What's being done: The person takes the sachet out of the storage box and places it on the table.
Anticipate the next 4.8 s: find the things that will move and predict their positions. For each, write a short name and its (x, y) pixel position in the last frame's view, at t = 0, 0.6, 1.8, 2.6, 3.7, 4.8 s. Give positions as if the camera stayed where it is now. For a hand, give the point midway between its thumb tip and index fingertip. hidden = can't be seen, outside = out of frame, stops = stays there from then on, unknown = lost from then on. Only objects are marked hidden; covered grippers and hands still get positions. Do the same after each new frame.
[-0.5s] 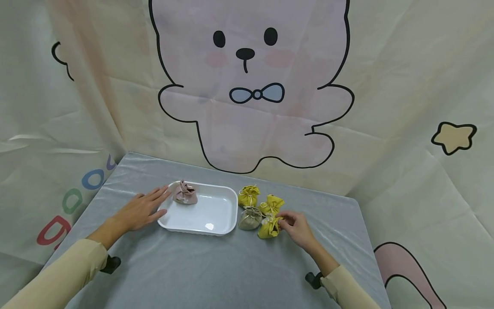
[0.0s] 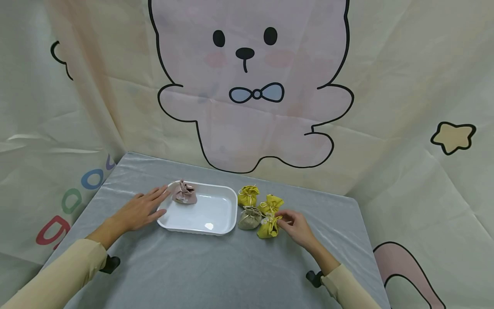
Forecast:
yellow sachet with white flower: (268, 227) (277, 239) stops
right hand: (279, 220) (273, 205) (220, 187) (204, 188) (186, 188) (188, 189)

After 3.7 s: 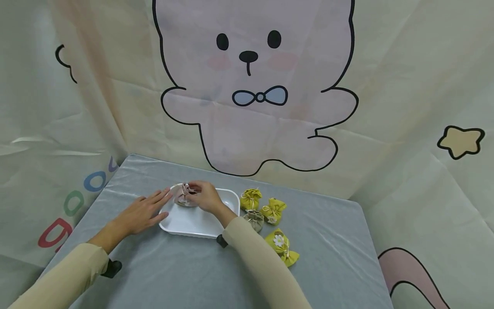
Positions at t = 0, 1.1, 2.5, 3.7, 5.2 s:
pink drawstring sachet: (184, 197) (182, 198) (197, 198) (232, 199) (280, 213)
right hand: (188, 191) (190, 192) (200, 186) (241, 187) (295, 205)

